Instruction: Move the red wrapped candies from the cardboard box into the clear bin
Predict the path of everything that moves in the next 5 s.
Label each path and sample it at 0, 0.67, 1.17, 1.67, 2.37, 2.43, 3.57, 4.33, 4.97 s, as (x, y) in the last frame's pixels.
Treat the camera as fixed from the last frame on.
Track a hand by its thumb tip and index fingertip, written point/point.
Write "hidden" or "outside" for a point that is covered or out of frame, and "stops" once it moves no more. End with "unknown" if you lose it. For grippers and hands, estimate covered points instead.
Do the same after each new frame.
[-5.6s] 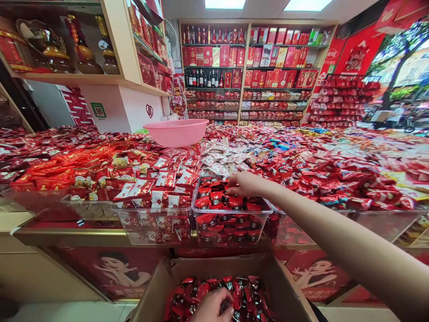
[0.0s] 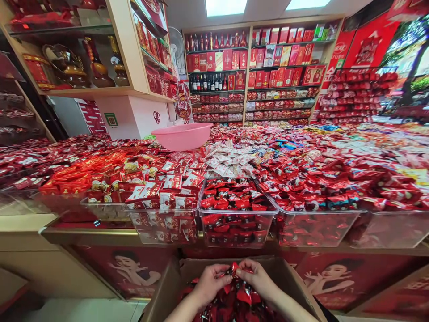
red wrapped candy: (234, 270) (233, 267) (234, 268) (237, 239) (242, 198) (242, 195) (250, 191) hidden hidden
red wrapped candy: hidden hidden hidden hidden hidden hidden hidden (233, 258) (238, 280)
left hand: (233, 277)/(233, 269) (230, 271)/(232, 265) (228, 269)/(230, 269) (221, 263)/(226, 267) (221, 266)/(220, 265) (221, 266)/(219, 265) (221, 270)/(223, 268) (230, 263)/(228, 268) (237, 285)/(237, 292)
right hand: (237, 268)/(239, 273) (238, 269)/(240, 273) (234, 267)/(229, 262) unknown

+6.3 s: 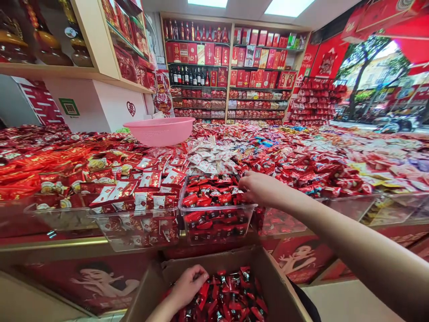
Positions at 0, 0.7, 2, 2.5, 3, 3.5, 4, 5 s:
red wrapped candy: hidden (223, 270) (225, 276) (209, 167) (201, 177) (209, 175) hidden hidden
red wrapped candy: hidden hidden hidden hidden hidden hidden (223, 266) (227, 258)
left hand: (209, 273)/(209, 280) (217, 261)/(218, 258) (209, 267)/(210, 278) (203, 274)/(202, 278) (203, 275)/(202, 278) (200, 281)/(201, 278) (229, 276)/(226, 252) (221, 263)/(219, 253)
right hand: (245, 195)/(243, 193) (228, 267)/(230, 259) (232, 274)/(227, 273) (208, 165)/(211, 163) (200, 176)/(204, 176) (206, 172)/(208, 173) (229, 266)/(228, 265) (235, 264)/(236, 256)

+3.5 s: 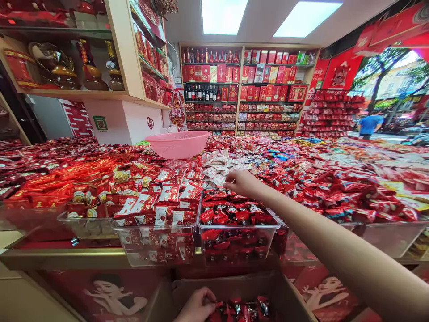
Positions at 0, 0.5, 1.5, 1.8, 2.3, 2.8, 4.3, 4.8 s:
red wrapped candy: hidden (244, 294) (247, 284) (248, 292) (256, 289) (210, 200) hidden hidden
left hand: (215, 308)/(216, 303) (252, 307)/(247, 277) (241, 290)/(238, 277) (245, 295)/(241, 292) (236, 295)/(241, 296) outside/(245, 313) outside outside
right hand: (225, 187)/(227, 188) (251, 294)/(249, 293) (256, 292)/(257, 283) (257, 288)/(258, 284) (262, 292)/(256, 281) (209, 204)/(215, 194) unknown

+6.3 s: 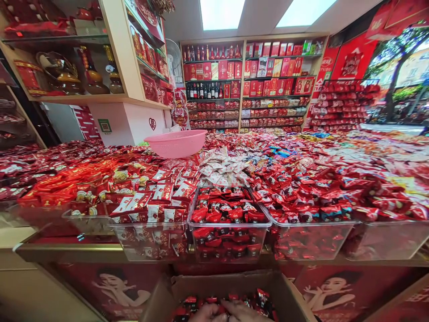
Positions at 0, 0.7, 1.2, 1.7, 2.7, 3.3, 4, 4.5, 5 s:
red wrapped candy: hidden (223, 303) (225, 306) (223, 305) (213, 188) (235, 184) hidden hidden hidden
left hand: (228, 320)/outside (224, 310)/(230, 314) (223, 308)/(231, 314) (222, 307)/outside unknown
right hand: (229, 319)/(219, 307) (230, 320)/(228, 314) outside/(227, 320) outside/(228, 304) (220, 198)/(220, 192) (238, 181)/(236, 182) (244, 186)/(243, 187) (236, 193)/(233, 188) (233, 173)/(232, 171)

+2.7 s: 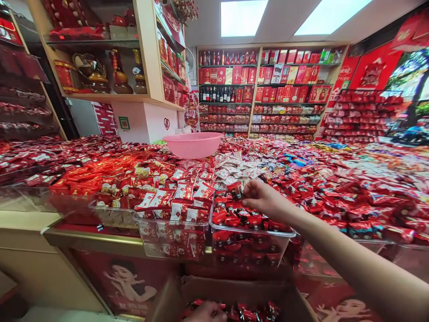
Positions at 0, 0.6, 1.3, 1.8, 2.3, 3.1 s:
red wrapped candy: (237, 191) (255, 189) hidden hidden hidden hidden
right hand: (244, 201)/(244, 195) (259, 186)/(256, 187) (264, 192)/(261, 192) (255, 198)/(251, 192) (253, 178)/(251, 176) (264, 198)/(260, 191)

